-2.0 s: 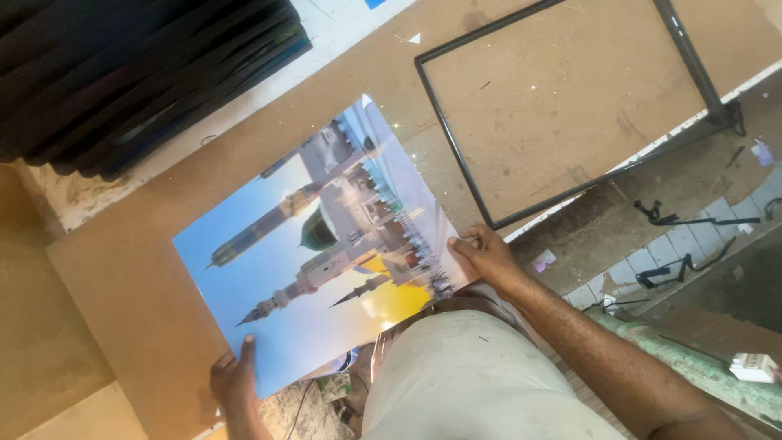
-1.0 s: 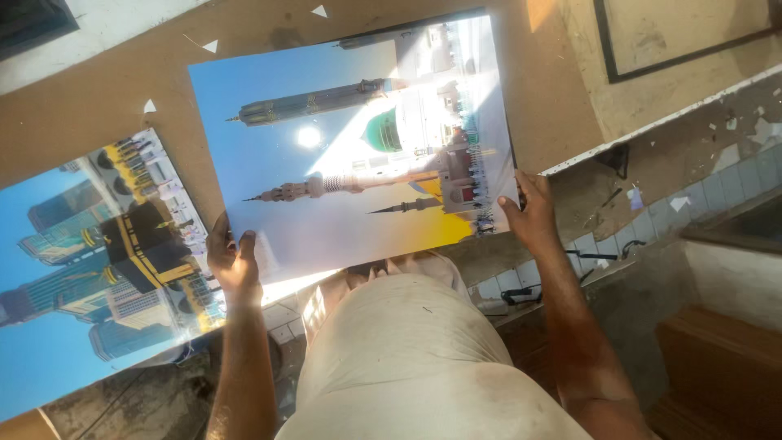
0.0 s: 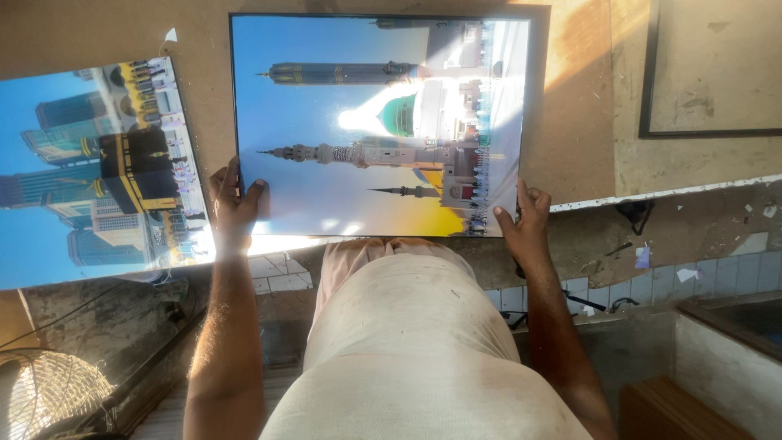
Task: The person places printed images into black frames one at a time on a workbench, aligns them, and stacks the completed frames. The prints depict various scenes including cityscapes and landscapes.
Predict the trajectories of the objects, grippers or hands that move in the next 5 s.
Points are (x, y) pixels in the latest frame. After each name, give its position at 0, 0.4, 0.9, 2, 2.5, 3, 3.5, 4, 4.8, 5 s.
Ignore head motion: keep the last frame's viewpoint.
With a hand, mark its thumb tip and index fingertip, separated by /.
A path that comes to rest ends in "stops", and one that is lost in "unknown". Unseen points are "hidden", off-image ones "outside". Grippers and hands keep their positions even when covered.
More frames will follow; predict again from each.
green-domed mosque print: (379, 127) (378, 128) (359, 141) (360, 129) (356, 116) (354, 119) (360, 127) (353, 150) (365, 120) (368, 107)
black picture frame: (379, 126) (383, 124) (378, 128) (375, 125) (358, 122) (358, 124) (370, 126) (369, 141) (377, 119) (378, 111)
left hand: (261, 184)/(239, 157) (254, 218)/(243, 206) (232, 236)/(242, 219) (260, 228)/(252, 217) (246, 223)/(240, 222) (247, 228)/(240, 230) (258, 231)/(255, 227) (243, 239)/(251, 230) (284, 66)/(242, 34) (287, 56)/(244, 28)
right hand: (495, 209)/(520, 176) (505, 236)/(507, 222) (535, 229)/(532, 221) (515, 201)/(530, 206) (503, 1)/outside outside (497, 212)/(507, 202) (520, 229)/(521, 206) (500, 198)/(521, 186) (495, 192)/(523, 177)

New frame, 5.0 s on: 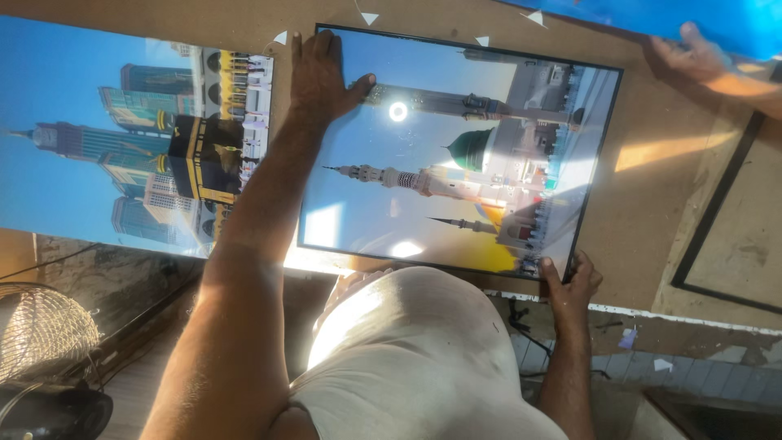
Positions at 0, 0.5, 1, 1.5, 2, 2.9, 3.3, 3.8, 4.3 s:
green-domed mosque print: (455, 156) (470, 159) (460, 124) outside outside outside stops
black picture frame: (455, 156) (470, 159) (460, 124) outside outside outside stops
left hand: (369, 76)/(333, 36) (369, 187)/(336, 133) (333, 226)/(316, 191) (339, 47)/outside outside (325, 16)/outside (325, 20)/outside (325, 18)/outside (322, 22)/outside
right hand: (545, 260)/(574, 250) (520, 291)/(569, 252) (520, 262)/(557, 232) (534, 104)/(584, 71) (553, 15)/outside outside outside outside outside

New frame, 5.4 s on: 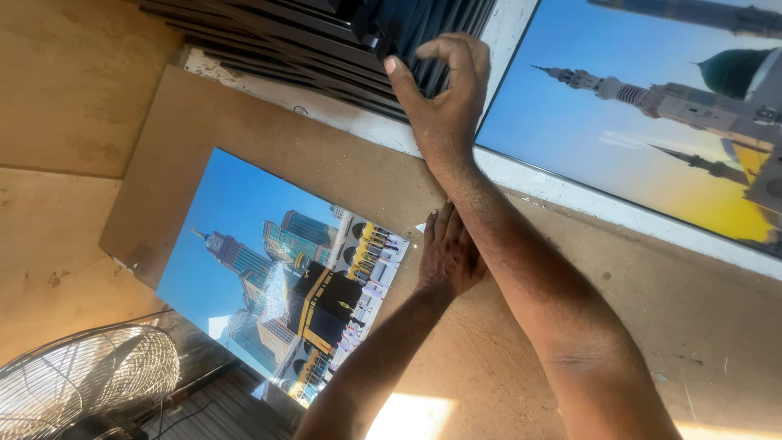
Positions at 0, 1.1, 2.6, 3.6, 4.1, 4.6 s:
left hand: (489, 247)/(470, 202) (485, 216)/(468, 179) (482, 201)/(467, 168) (488, 195)/(472, 162) (484, 191)/(468, 158) (507, 199)/(496, 160)
right hand: (391, 63)/(418, 58) outside outside outside outside unknown

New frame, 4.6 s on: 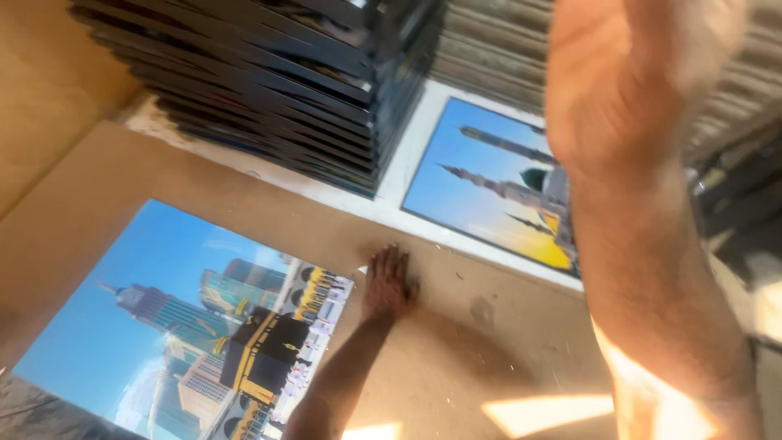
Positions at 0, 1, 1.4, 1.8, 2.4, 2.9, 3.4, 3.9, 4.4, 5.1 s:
Kaaba and clock tower print: (189, 328) (189, 328) (189, 328) (189, 328) (189, 328) (295, 360) (321, 365) (317, 365) (312, 378) (485, 414)
left hand: (416, 286)/(402, 255) outside outside outside (202, 436)/(185, 428) (160, 428)/(134, 428) outside outside outside outside

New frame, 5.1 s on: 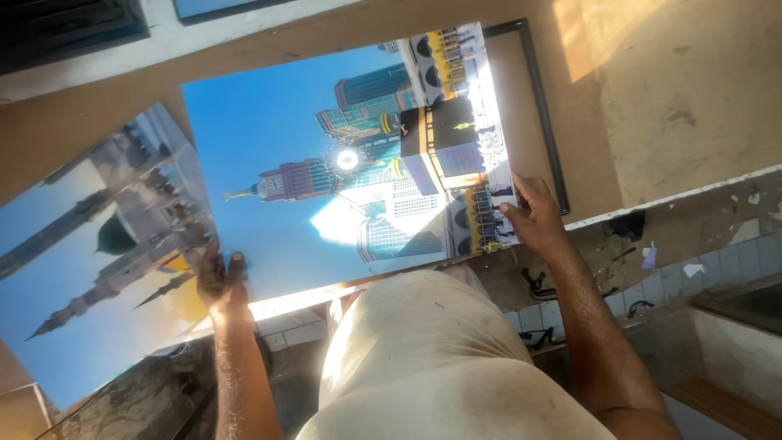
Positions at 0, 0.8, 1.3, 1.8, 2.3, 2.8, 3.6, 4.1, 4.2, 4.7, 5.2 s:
Kaaba and clock tower print: (354, 165) (400, 159) (399, 165) (393, 169) (386, 181) (377, 208) (371, 211) (380, 209) (387, 209) (389, 187) (391, 156)
black picture frame: (409, 144) (409, 144) (400, 164) (395, 169) (386, 184) (376, 214) (369, 217) (378, 215) (386, 215) (390, 191) (391, 155)
left hand: (235, 255)/(219, 238) (280, 247)/(269, 230) (280, 252)/(270, 235) (292, 251)/(267, 230) (282, 290)/(278, 279) (265, 310)/(273, 293) (266, 304)/(276, 289) (273, 299)/(284, 287) (275, 300)/(287, 287) (287, 286)/(285, 280) (260, 140)/(246, 135)
right hand: (500, 207)/(507, 170) (519, 194)/(524, 160) (518, 199)/(524, 167) (518, 201)/(524, 168) (526, 231)/(533, 216) (544, 232)/(533, 224) (546, 222)/(536, 214) (540, 227)/(534, 219) (540, 230)/(533, 223) (532, 220)/(534, 211) (501, 69)/(515, 44)

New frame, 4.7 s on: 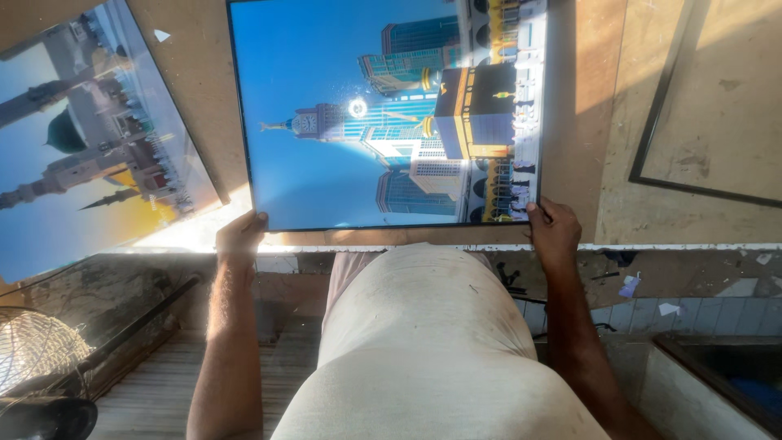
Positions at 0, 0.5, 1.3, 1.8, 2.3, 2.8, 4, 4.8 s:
Kaaba and clock tower print: (393, 116) (399, 115) (402, 113) (403, 81) (403, 88) (415, 98) (413, 104) outside
black picture frame: (393, 116) (398, 118) (401, 119) (400, 92) (401, 97) (415, 102) (413, 105) outside
left hand: (263, 213)/(263, 208) (268, 52)/(254, 43) (261, 11)/(254, 16) outside outside (397, 195)/(384, 140) (289, 198)/(276, 184) outside
right hand: (529, 204)/(533, 197) (540, 39)/(562, 15) (545, 0)/outside outside outside (448, 27)/outside (542, 194)/(552, 176) outside

